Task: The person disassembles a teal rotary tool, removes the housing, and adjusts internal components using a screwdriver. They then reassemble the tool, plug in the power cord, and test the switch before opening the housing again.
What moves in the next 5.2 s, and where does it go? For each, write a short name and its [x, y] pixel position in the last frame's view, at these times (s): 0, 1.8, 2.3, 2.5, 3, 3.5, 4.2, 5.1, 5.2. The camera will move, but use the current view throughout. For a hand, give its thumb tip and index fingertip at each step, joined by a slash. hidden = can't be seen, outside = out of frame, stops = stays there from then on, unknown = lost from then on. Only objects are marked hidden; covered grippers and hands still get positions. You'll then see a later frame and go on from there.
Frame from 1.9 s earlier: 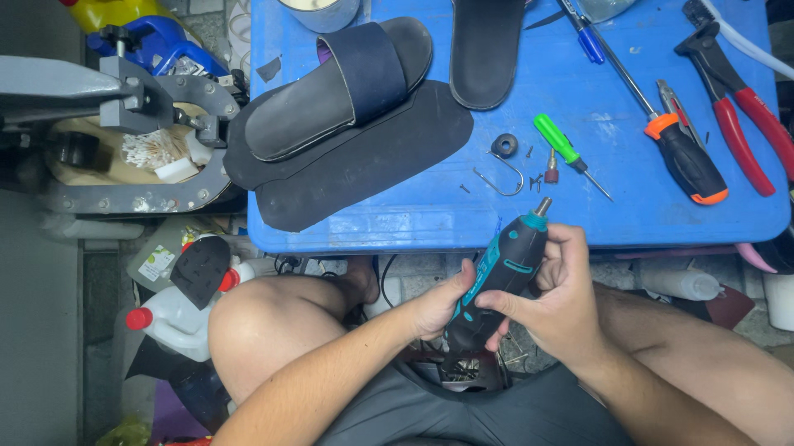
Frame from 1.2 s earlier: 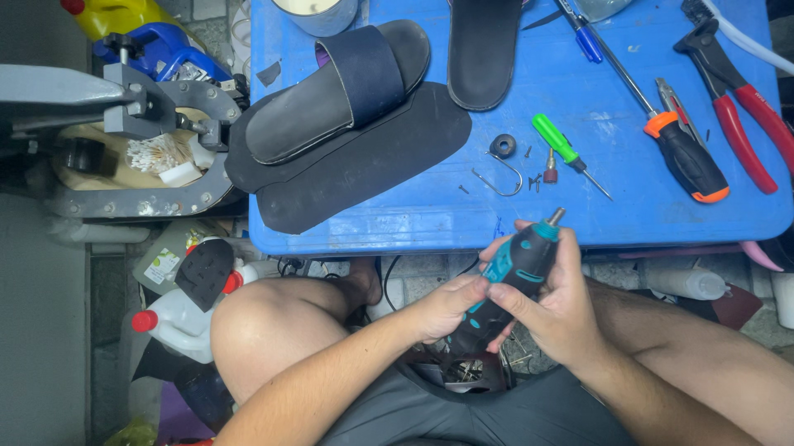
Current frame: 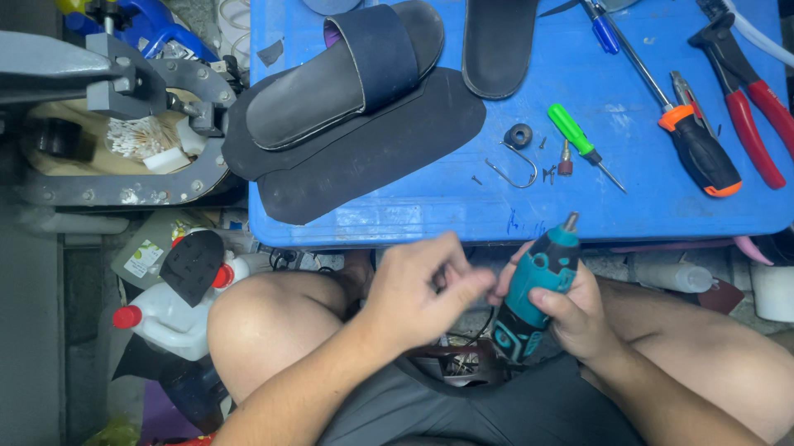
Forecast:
teal and black rotary tool: [537, 287] hidden [580, 325] [756, 359] [623, 356] [524, 353] hidden [630, 316] [632, 317]
black power cord with plug: [462, 332] [495, 282] [484, 308] [477, 254] [376, 178] [458, 308] [417, 240] [428, 293] [432, 290]
left hand: [494, 281]/[471, 270] [374, 279]/[367, 283] [465, 349]/[452, 310] [349, 293]/[352, 277] [272, 275]/[266, 274] [407, 353]/[393, 339] [263, 251]/[265, 241] [290, 246]/[289, 229] [287, 246]/[289, 228]
right hand: [533, 290]/[514, 259] [774, 297]/[741, 248] [568, 332]/[552, 292] [695, 345]/[677, 294] [496, 293]/[500, 260] [490, 371]/[490, 325] [553, 218]/[564, 179] [672, 281]/[642, 278] [676, 266]/[649, 270]

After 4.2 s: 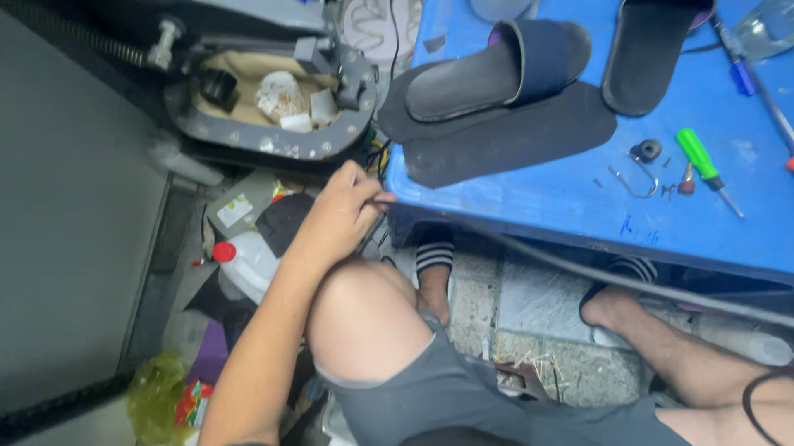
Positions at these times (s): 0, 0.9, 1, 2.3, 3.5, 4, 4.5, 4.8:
teal and black rotary tool: hidden [720, 342] [717, 346] [635, 304] [729, 340] [684, 317] [678, 320] [671, 322]
black power cord with plug: [496, 238] [481, 295] [485, 293] [541, 315] [503, 279] stops
left hand: [380, 206]/[384, 197] [376, 218]/[378, 203] [372, 218]/[378, 203] [381, 197]/[374, 202] [537, 327]/[539, 295] [591, 352]/[606, 320] [596, 361]/[600, 320] [593, 359]/[599, 322]
right hand: [671, 224]/[689, 190] [773, 314]/[740, 307] [775, 305]/[745, 303] [715, 235]/[679, 218] [770, 324]/[736, 314] [724, 293]/[689, 279] [716, 297]/[686, 279] [708, 300]/[679, 282]

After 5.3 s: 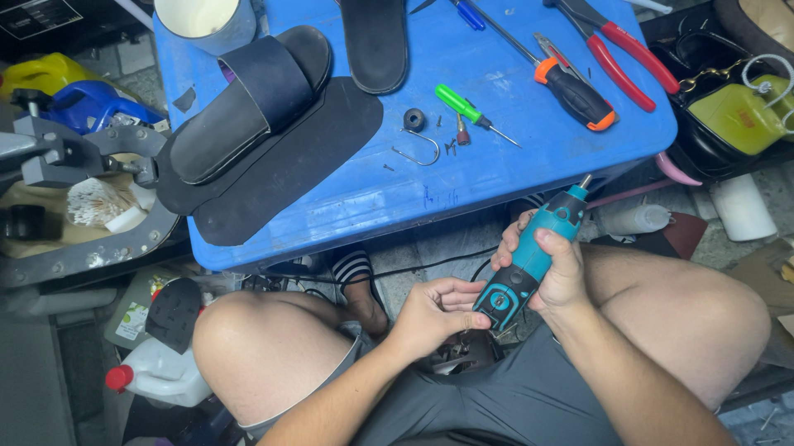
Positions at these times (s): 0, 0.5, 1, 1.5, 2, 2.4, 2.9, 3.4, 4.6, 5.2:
teal and black rotary tool: [533, 255] [551, 252] [553, 253] [552, 257] [562, 254] [542, 277] [510, 270] [507, 267] [438, 303] [511, 320]
black power cord with plug: [422, 266] [422, 266] [422, 266] [422, 266] [422, 266] [422, 266] [313, 296] [304, 288] [325, 311] [458, 335]
left hand: [488, 318]/[489, 286] [498, 325]/[490, 290] [493, 318]/[486, 290] [494, 313]/[492, 287] [503, 310]/[501, 282] [237, 324]/[248, 324] [294, 288]/[272, 258] [268, 273]/[267, 259] [288, 327]/[289, 314] [399, 357]/[422, 285]
right hand: [542, 228]/[522, 218] [559, 229]/[540, 223] [564, 227]/[544, 222] [568, 229]/[549, 225] [579, 235]/[560, 234] [528, 281]/[522, 262] [487, 275]/[483, 260] [482, 271]/[481, 258] [426, 319]/[403, 287] [525, 313]/[491, 284]

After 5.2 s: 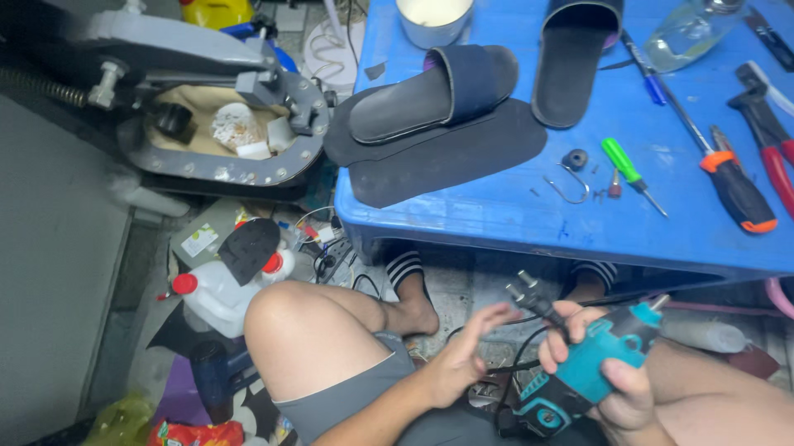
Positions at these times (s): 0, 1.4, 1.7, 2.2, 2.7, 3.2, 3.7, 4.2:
teal and black rotary tool: [591, 369] [646, 218] [657, 205] [653, 192] [652, 186] [624, 181] [604, 168] [578, 156]
black power cord with plug: [515, 365] [379, 112] [346, 97] [317, 149] stops
left hand: [478, 360]/[500, 305] [348, 130]/[359, 113] [317, 112]/[318, 100] [529, 214]/[541, 192] [711, 392]/[754, 339] [587, 240]/[571, 170] [589, 201]/[570, 165] [575, 185]/[583, 163]
right hand: [612, 367]/[576, 329] [694, 167]/[643, 181] [725, 163]/[669, 167] [723, 148]/[665, 153] [714, 148]/[664, 160] [681, 153]/[631, 156] [614, 177]/[600, 159] [590, 204]/[602, 162]

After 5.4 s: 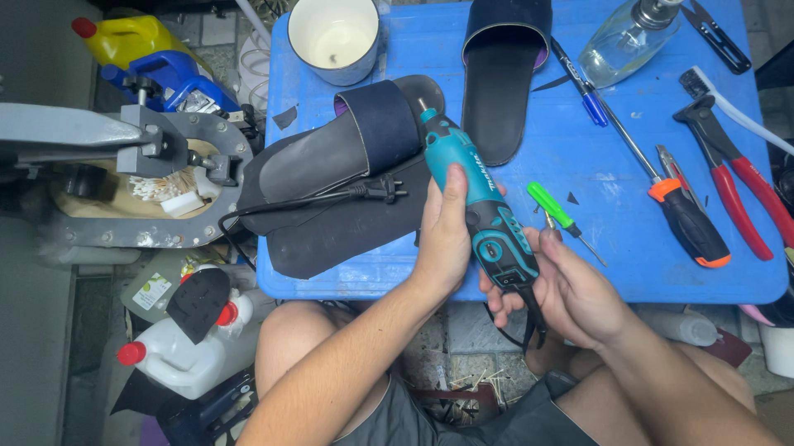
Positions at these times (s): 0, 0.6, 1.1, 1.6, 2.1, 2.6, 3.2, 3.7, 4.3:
teal and black rotary tool: [474, 198] [504, 207] [505, 212] [510, 204] [519, 220] [514, 186] [517, 187] [557, 175] [531, 201]
left hand: [456, 167]/[480, 168] [525, 150]/[525, 161] [536, 165]/[528, 170] [518, 146]/[519, 156] [525, 175]/[522, 180] [513, 131]/[509, 164] [480, 130]/[526, 134] [555, 235]/[526, 157] [550, 208]/[523, 178]
right hand: [553, 228]/[493, 256] [537, 220]/[486, 254] [511, 240]/[493, 264] [532, 238]/[506, 242] [540, 250]/[513, 248] [523, 209]/[511, 215] [558, 195]/[520, 188] [554, 202]/[555, 168] [572, 162]/[542, 164]

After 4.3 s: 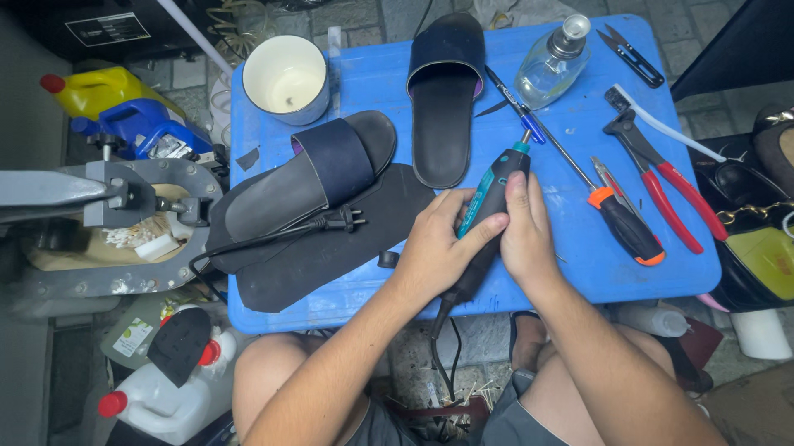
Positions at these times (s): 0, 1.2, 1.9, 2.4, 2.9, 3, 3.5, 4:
teal and black rotary tool: [489, 217] [471, 209] [472, 205] [468, 206] [466, 206] [466, 201] [443, 207] [451, 206]
left hand: [503, 223]/[479, 196] [499, 290]/[516, 248] [508, 294]/[528, 263] [511, 289]/[528, 268] [511, 290]/[523, 271] [511, 289]/[518, 273] [456, 209]/[432, 167] [456, 200]/[452, 176]
right hand: [521, 178]/[497, 181] [524, 256]/[496, 202] [520, 286]/[502, 231] [522, 287]/[497, 243] [519, 290]/[494, 238] [511, 291]/[495, 234] [496, 276]/[494, 232] [524, 226]/[525, 210]

